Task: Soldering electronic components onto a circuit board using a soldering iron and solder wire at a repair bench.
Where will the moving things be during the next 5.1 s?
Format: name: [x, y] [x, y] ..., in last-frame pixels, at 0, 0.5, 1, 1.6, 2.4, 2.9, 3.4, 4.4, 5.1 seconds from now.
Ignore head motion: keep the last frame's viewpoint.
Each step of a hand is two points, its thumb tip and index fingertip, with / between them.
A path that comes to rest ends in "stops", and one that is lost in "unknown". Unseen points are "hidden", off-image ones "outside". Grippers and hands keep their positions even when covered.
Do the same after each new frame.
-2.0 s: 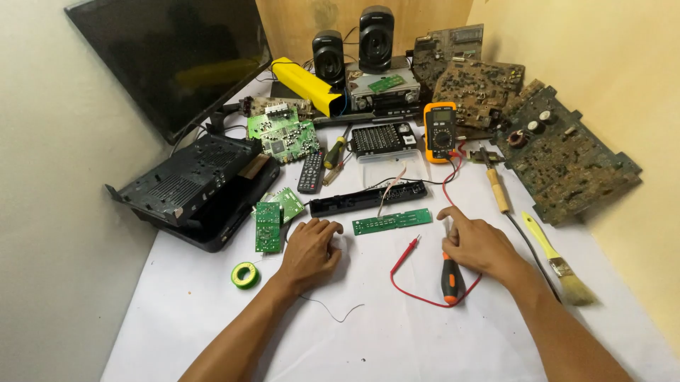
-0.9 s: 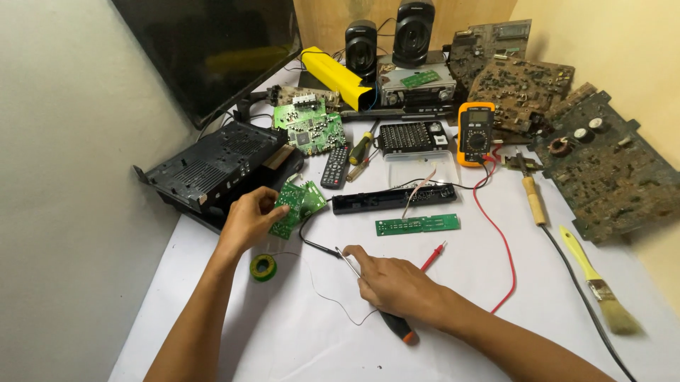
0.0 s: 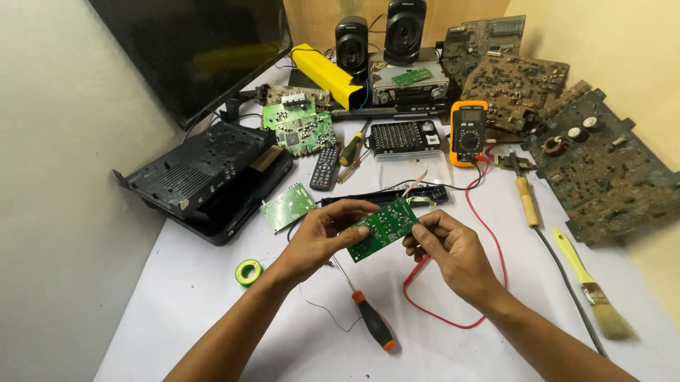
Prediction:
small dark green circuit board: [381, 229] [377, 227] [363, 230] [357, 235] [369, 245] [374, 244] [379, 253] [383, 243] [380, 244]
wooden-handled soldering iron: [524, 191] [524, 191] [524, 191] [520, 191] [577, 188] [498, 245] [473, 253] [483, 246] [471, 242]
left hand: [373, 231]/[378, 207] [367, 237]/[370, 207] [356, 245]/[364, 216] [354, 234]/[358, 228] [366, 245]/[368, 235] [370, 246]/[368, 237] [375, 253]/[369, 245] [379, 245]/[370, 240] [377, 243]/[375, 239]
right hand: [417, 229]/[409, 232] [414, 233]/[408, 235] [536, 194]/[534, 191] [536, 214]/[514, 197] [595, 193]/[594, 187] [517, 239]/[506, 242] [481, 249]/[481, 249] [502, 243]/[496, 243] [486, 238]/[477, 242]

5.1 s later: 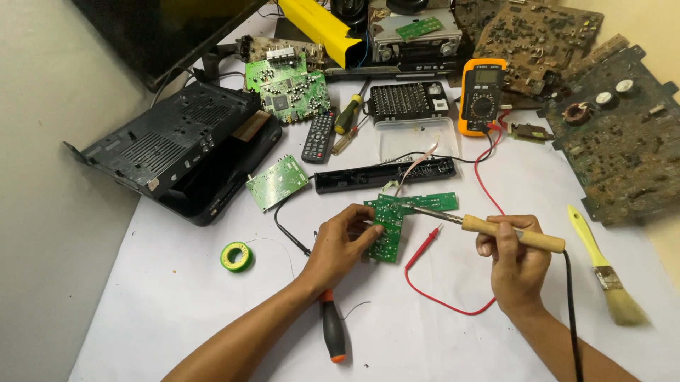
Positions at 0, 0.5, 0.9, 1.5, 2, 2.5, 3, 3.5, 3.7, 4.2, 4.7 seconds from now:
small dark green circuit board: [385, 228] [376, 210] [379, 210] [375, 216] [377, 217] [383, 216] [379, 212] stops
wooden-handled soldering iron: [487, 227] [484, 205] [480, 226] [476, 230] [481, 237] [488, 232] [482, 235] [478, 237] stops
left hand: [381, 228]/[379, 222] [370, 205]/[367, 195] [386, 236]/[375, 196] [369, 240]/[369, 202] [371, 241]/[374, 201] [376, 240]/[378, 198] [380, 240]/[373, 200] [380, 232]/[372, 201] stops
right hand: [505, 224]/[494, 227] [489, 200]/[488, 199] [487, 226]/[487, 219] [482, 228]/[484, 226] [490, 237]/[490, 231] [502, 234]/[499, 228] [485, 233]/[494, 230] [480, 235]/[490, 231] stops

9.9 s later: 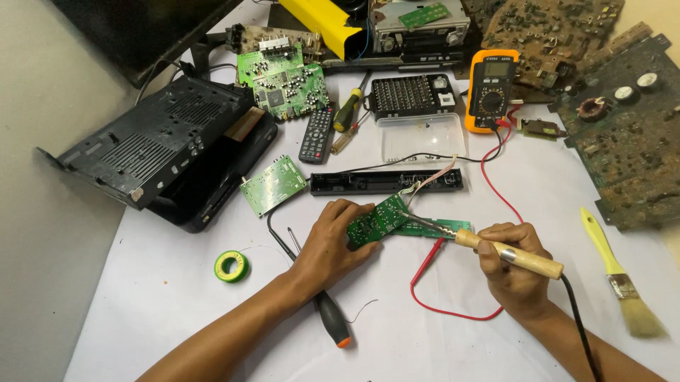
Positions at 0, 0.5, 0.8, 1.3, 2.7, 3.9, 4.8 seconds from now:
small dark green circuit board: [377, 222] [377, 221] [375, 217] [392, 235] [377, 218] stops
wooden-handled soldering iron: [481, 245] [480, 244] [505, 245] [511, 242] [473, 251] [471, 245] [470, 246]
long narrow green circuit board: [426, 228] [426, 228] [426, 228] [438, 228] [485, 201] stops
left hand: [377, 244]/[372, 208] [375, 241]/[373, 206] [373, 235]/[367, 205] [382, 259]/[389, 219] [388, 243]/[364, 214] [384, 243]/[364, 215] [374, 244]/[367, 203]
right hand: [483, 244]/[493, 239] [483, 245]/[492, 238] [514, 244]/[520, 240] [521, 241]/[526, 236] [469, 253]/[486, 246] [468, 241]/[483, 239] [465, 244]/[480, 241]

